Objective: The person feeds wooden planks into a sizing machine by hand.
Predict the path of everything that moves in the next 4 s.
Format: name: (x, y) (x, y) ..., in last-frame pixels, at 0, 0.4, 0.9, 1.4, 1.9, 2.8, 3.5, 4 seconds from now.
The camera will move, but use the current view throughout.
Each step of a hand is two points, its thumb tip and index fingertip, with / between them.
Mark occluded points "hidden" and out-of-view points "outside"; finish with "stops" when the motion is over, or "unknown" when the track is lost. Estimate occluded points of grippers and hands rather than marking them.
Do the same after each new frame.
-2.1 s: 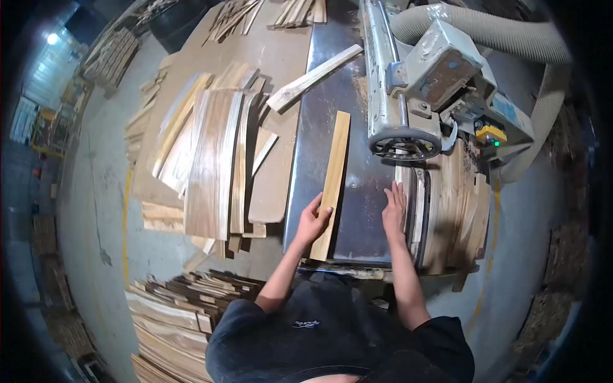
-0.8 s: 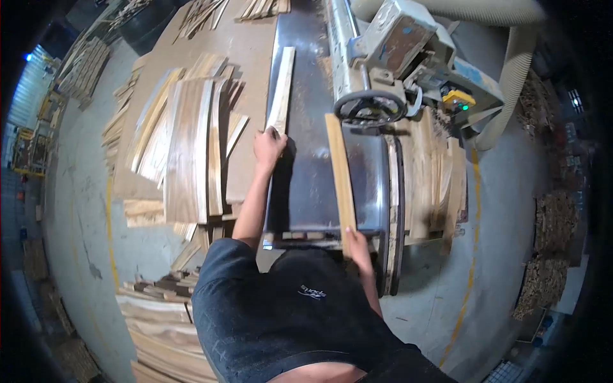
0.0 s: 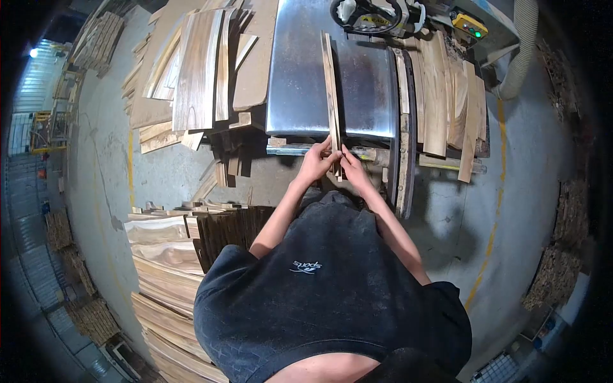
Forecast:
narrow yellow wood strip: (335, 105) (357, 106) (314, 108) (329, 109) (331, 111) (329, 102) (405, 121) (405, 121)
narrow whitish wood strip: (329, 101) (327, 101) (324, 93) (327, 93) (328, 96) (365, 84) (379, 51) (380, 51)
yellow plank with pale edge: hidden hidden hidden (277, 32) (277, 32) (277, 32) (283, 2) (292, 16)
left hand: (339, 154)/(330, 134) (339, 153)/(330, 136) (322, 132)/(319, 119) (326, 134)/(324, 126) (325, 132)/(326, 128) (326, 130)/(313, 112) (298, 54)/(286, 44) (301, 76)/(290, 65)
right hand: (340, 157)/(340, 145) (370, 154)/(363, 156) (343, 148)/(343, 138) (333, 159)/(335, 143) (334, 164)/(341, 147) (360, 142)/(359, 127) (371, 71)/(366, 68) (341, 83)/(351, 70)

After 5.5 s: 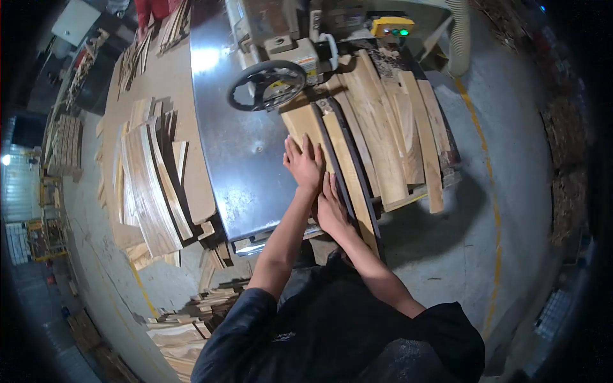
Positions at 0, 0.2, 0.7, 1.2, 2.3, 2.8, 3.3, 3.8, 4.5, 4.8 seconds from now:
yellow plank with pale edge: (306, 132) (291, 135) (282, 127) hidden hidden hidden hidden hidden hidden hidden
brown plank with pale edge: (153, 190) (153, 190) (149, 181) (190, 197) (269, 184) (210, 158) (163, 204) stops
wide reddish-brown plank: hidden hidden hidden (150, 194) (150, 194) (150, 194) (155, 189) (172, 193) (298, 207) (301, 174)
left hand: (319, 146)/(306, 135) (306, 134)/(297, 124) (173, 213)/(139, 211) (202, 232)/(177, 239) (314, 174)/(290, 159) (186, 182)/(176, 186) (162, 223)/(143, 239) (182, 238)/(179, 243) (312, 244)/(284, 229) (308, 198)/(282, 182)
right hand: (322, 201)/(325, 184) (316, 181)/(317, 163) (296, 143)/(303, 129) (293, 235)/(291, 218) (331, 209)/(324, 225) (319, 153)/(313, 167) (301, 155)/(299, 162) (259, 258)/(262, 231) (336, 256)/(330, 255) (333, 226)/(322, 237)

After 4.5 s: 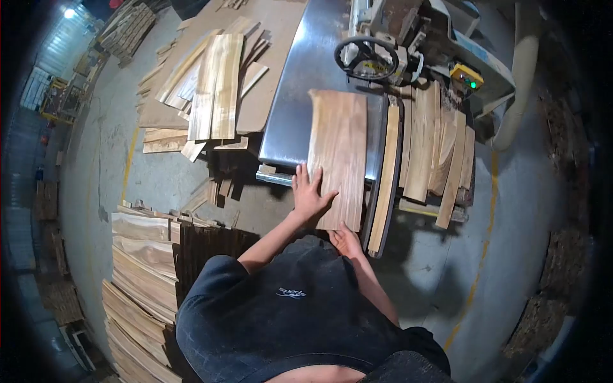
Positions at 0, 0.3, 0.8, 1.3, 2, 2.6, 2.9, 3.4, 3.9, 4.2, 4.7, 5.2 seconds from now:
brown plank with pale edge: (322, 39) (322, 39) (322, 39) (322, 39) (322, 39) (322, 39) (322, 39) (322, 39) (322, 39) (322, 39) (322, 39) (305, 9)
wide reddish-brown plank: (338, 158) (354, 134) (354, 105) (354, 90) stops
wide cream streaked plank: (216, 86) (216, 86) (216, 86) (220, 83) (323, 141) (358, 136) (353, 108) (346, 95) (345, 74) stops
light tan plank: (251, 79) (251, 79) (251, 79) (251, 79) (251, 79) (251, 79) (251, 79) (233, 109) (264, 124) (309, 148) (365, 146) (372, 121)
left hand: (335, 193)/(319, 168) (351, 154)/(337, 132) (295, 90)/(288, 80) (213, 124)/(190, 121) (316, 183)/(302, 162) (349, 156)/(341, 136) (351, 119)/(346, 103) (191, 135)/(175, 131) (263, 166)/(241, 145) (314, 209)/(298, 180) (349, 192)/(345, 160) (331, 61)/(316, 48)
right hand: (343, 221)/(337, 219) (357, 191)/(340, 198) (370, 135)/(359, 144) (361, 112)/(356, 118) (338, 197)/(344, 190) (357, 192)/(342, 203) (365, 155)/(353, 166) (373, 120)/(361, 130) (340, 151)/(335, 157) (324, 214)/(331, 198) (359, 200)/(344, 208) (372, 141)/(364, 150)

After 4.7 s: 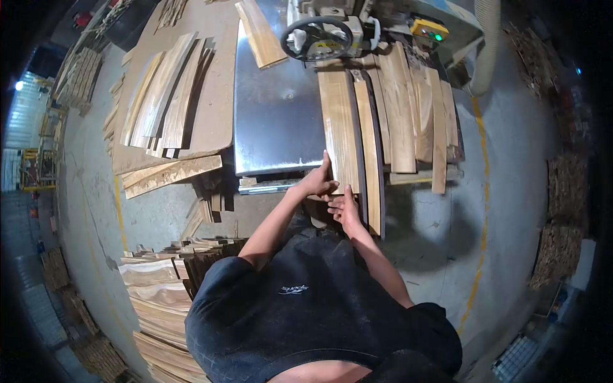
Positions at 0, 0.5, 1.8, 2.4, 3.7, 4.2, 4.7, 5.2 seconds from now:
brown plank with pale edge: (261, 34) (241, 15) (342, 137) (324, 96) hidden hidden hidden hidden
wide reddish-brown plank: (313, 74) (313, 74) (313, 74) (242, 39) (308, 159) (332, 119) (327, 92) (321, 75)
wide cream streaked plank: (298, 62) (298, 62) (298, 62) (298, 62) (298, 62) (298, 62) (248, 25) (250, 56)
light tan plank: (339, 129) (336, 97) hidden hidden hidden hidden hidden hidden
left hand: (335, 184)/(323, 151) (280, 52)/(261, 43) (344, 168)/(333, 145) (274, 71)/(254, 53) (303, 238)/(308, 206) (317, 181)/(323, 146) (283, 63)/(259, 52) (277, 103)/(259, 98)
right hand: (348, 187)/(335, 199) (346, 123)/(339, 135) (345, 203)/(333, 207) (343, 136)/(336, 146) (326, 215)/(323, 214) (342, 169)/(331, 180) (340, 115)/(329, 128) (317, 107)/(315, 110)

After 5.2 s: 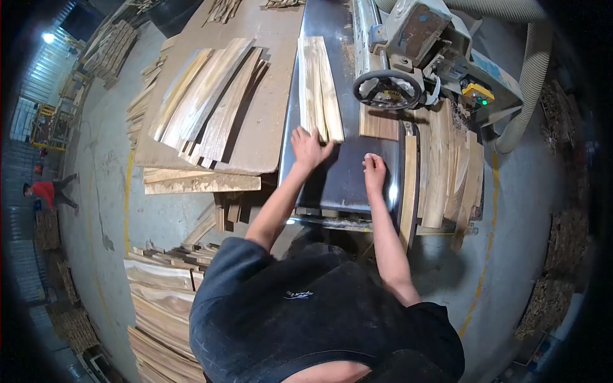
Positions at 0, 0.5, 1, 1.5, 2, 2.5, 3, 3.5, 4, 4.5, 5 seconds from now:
brown plank with pale edge: hidden hidden hidden hidden hidden hidden hidden hidden (324, 73) (324, 73) (328, 53)
wide cream streaked plank: (319, 88) (348, 205) (389, 224) (394, 203) (389, 159) (356, 130) (355, 112) hidden hidden hidden hidden
gray-white grained plank: (213, 89) (213, 89) (213, 89) (213, 89) (213, 89) (213, 89) (207, 99) (258, 138) (347, 186) (382, 171) (383, 141)
left hand: (333, 142)/(315, 131) (317, 218)/(341, 226) (368, 228)/(359, 206) (373, 209)/(364, 187) (376, 170)/(365, 149) (352, 113)/(349, 105) (214, 120)/(189, 119) (264, 181)/(256, 177) (330, 214)/(315, 195) (382, 183)/(372, 158) (321, 83)/(314, 76)
right hand: (369, 153)/(366, 155) (337, 252)/(346, 229) (369, 257)/(376, 243) (373, 237)/(380, 224) (376, 200)/(384, 191) (380, 161)/(390, 157) (380, 131)/(386, 130) (374, 189)/(374, 183) (354, 239)/(352, 237) (380, 216)/(368, 228) (384, 166)/(377, 178)

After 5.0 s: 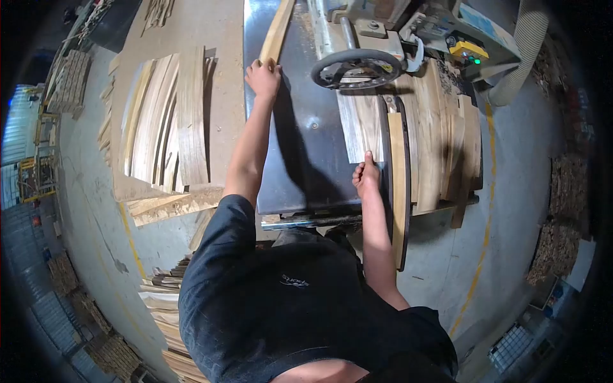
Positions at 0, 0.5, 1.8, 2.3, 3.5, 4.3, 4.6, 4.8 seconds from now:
brown plank with pale edge: (276, 34) (308, 140) (373, 215) (380, 159) (378, 140) hidden hidden hidden
wide reddish-brown plank: hidden (239, 62) (239, 62) (239, 62) (301, 171) (365, 199) (373, 174) (369, 164)
left hand: (278, 67)/(268, 61) (302, 170)/(304, 153) (361, 242)/(359, 225) (376, 166)/(370, 153) (298, 203)/(307, 188) (370, 225)/(357, 203) (377, 184)/(363, 163) (373, 163)/(360, 144)
right hand: (369, 151)/(362, 166) (337, 165)/(330, 165) (353, 257)/(355, 246) (369, 192)/(360, 198) (367, 149)/(354, 156) (356, 251)/(352, 249) (366, 230)/(353, 237) (367, 213)/(354, 224)

